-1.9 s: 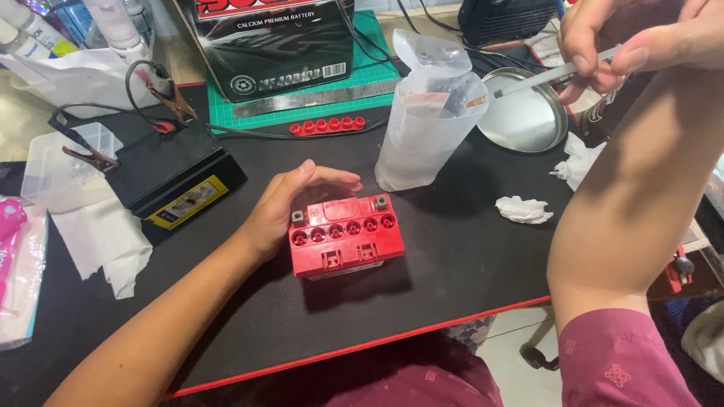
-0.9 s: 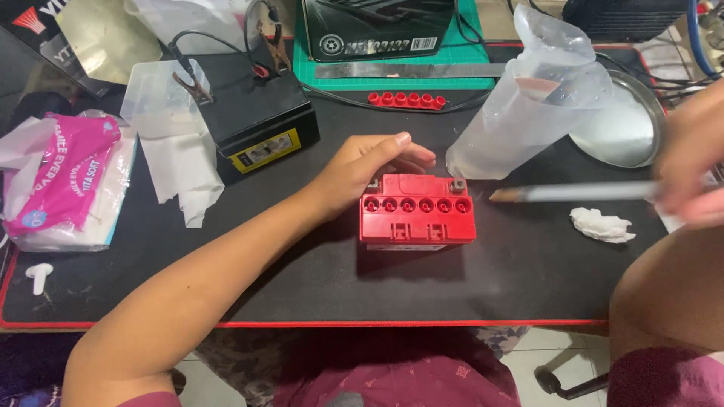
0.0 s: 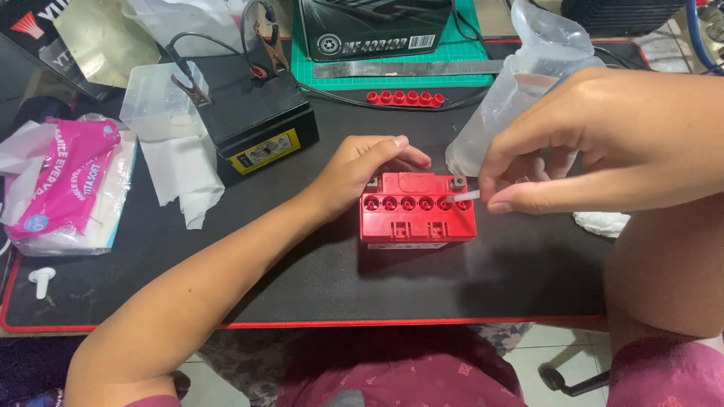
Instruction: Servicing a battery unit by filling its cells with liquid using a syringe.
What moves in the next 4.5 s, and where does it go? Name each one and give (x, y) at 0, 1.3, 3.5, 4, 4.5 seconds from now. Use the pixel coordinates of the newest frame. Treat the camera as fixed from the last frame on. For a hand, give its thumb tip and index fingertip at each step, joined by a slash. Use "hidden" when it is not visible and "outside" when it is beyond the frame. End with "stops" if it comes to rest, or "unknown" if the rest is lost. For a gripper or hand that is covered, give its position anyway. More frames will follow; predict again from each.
thin clear plastic syringe: (472, 196) (484, 196) (478, 162) stops
left hand: (404, 141)/(426, 163) (455, 269)/(454, 213) (465, 304)/(456, 196) stops
right hand: (504, 203)/(493, 210) (501, 203)/(514, 199) unknown

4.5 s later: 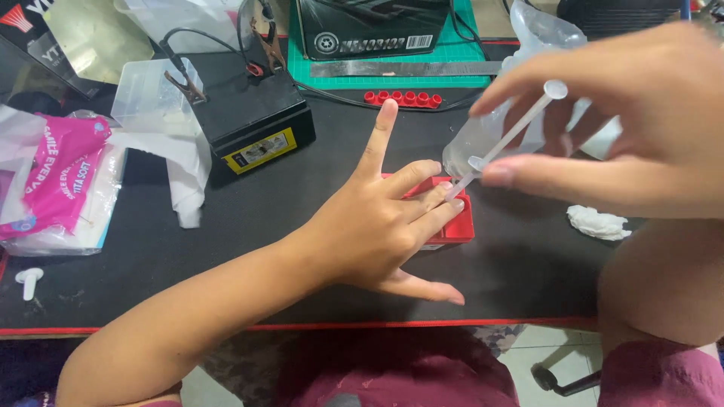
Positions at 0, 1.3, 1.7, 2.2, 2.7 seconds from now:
thin clear plastic syringe: (480, 164) (487, 165) (488, 169) (492, 170) (499, 169)
left hand: (468, 304)/(460, 196) (462, 323)/(456, 198) (463, 321)/(460, 197) (462, 320)/(460, 198) (453, 322)/(461, 202)
right hand: (487, 182)/(478, 136) (532, 71)/(482, 174) (528, 79)/(482, 177) (539, 88)/(486, 177) (562, 76)/(496, 177)

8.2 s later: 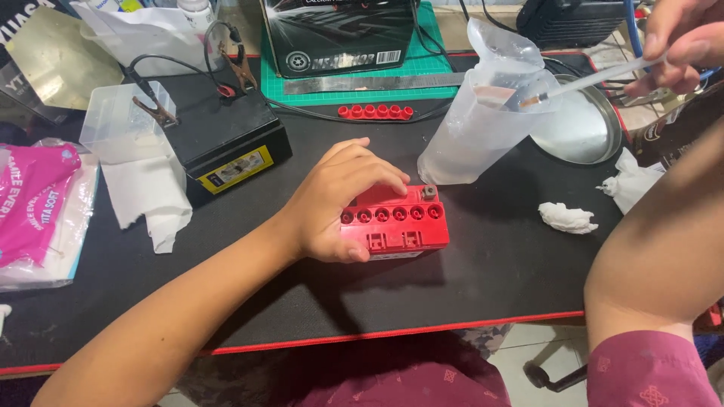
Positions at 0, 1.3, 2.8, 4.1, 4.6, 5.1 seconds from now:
thin clear plastic syringe: (588, 81) (568, 94) (554, 102) (559, 100) (561, 100) (591, 103)
left hand: (362, 257)/(400, 194) (371, 239)/(407, 189) unknown
right hand: (674, 43)/(645, 54) (612, 105)/(613, 114) (587, 122)/(591, 126) (593, 120)/(595, 123) (597, 120)/(598, 123) (631, 126)/(624, 117)

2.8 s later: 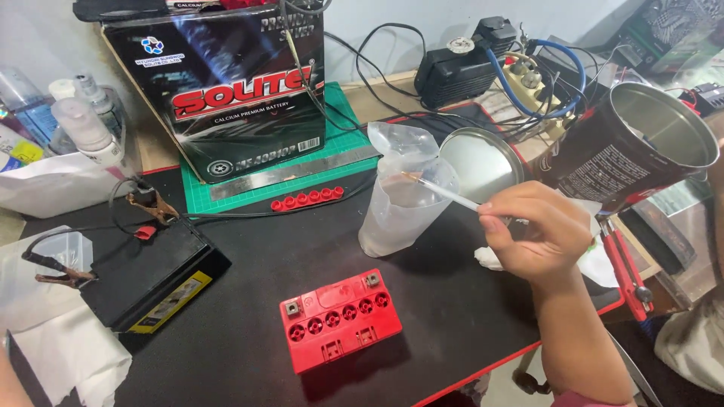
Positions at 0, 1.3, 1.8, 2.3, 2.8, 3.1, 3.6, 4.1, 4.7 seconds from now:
thin clear plastic syringe: (450, 196) (454, 195) (455, 195) (478, 197) (492, 200) (488, 193) (449, 281) (413, 289) (392, 299)
right hand: (480, 211)/(485, 211) (485, 210)/(487, 210) (487, 210)/(489, 210) (514, 214)/(507, 204) (528, 212)/(515, 200) (530, 205)/(516, 193) (482, 258)/(471, 257) (436, 265)/(428, 268) (409, 277)/(413, 260)

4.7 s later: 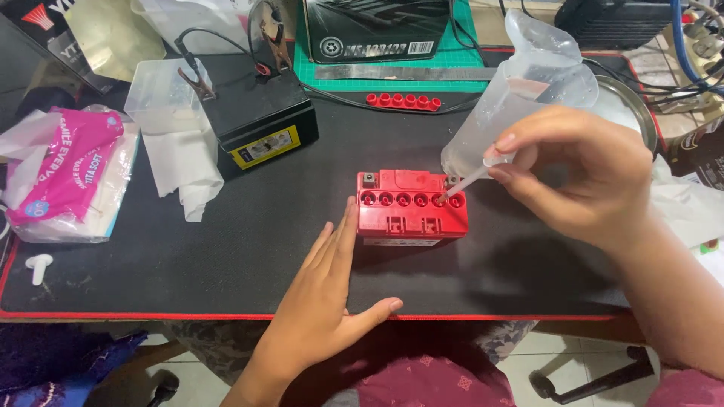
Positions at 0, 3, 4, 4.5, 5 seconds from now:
thin clear plastic syringe: (468, 181) (471, 175) (454, 164) (470, 150) (467, 151)
left hand: (401, 303)/(355, 204) (388, 85)/(392, 52) (436, 197)/(437, 187) (435, 198)/(438, 193) (436, 198)/(440, 193)
right hand: (494, 164)/(508, 143) (494, 166)/(494, 155) (484, 139)/(464, 116) (527, 77)/outside (518, 79)/(582, 2)

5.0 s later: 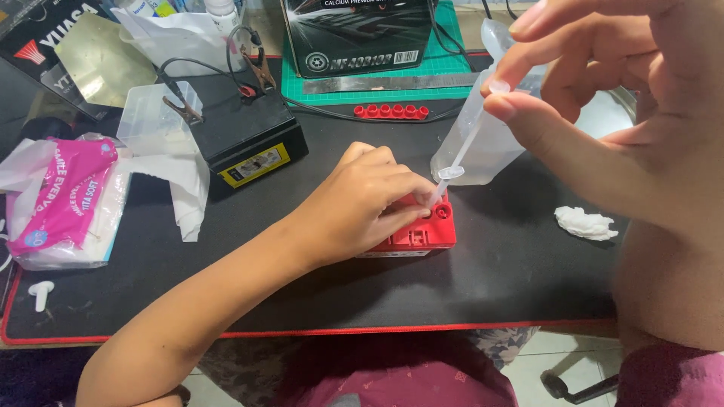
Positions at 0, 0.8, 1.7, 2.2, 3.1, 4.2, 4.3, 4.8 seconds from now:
right hand: (496, 101)/(552, 26) (493, 96)/(545, 29) (490, 92)/(566, 10) (491, 100)/(547, 15) (496, 115)/(508, 33) (502, 88)/(428, 179) (514, 65)/(427, 191) (512, 101)/(453, 192)

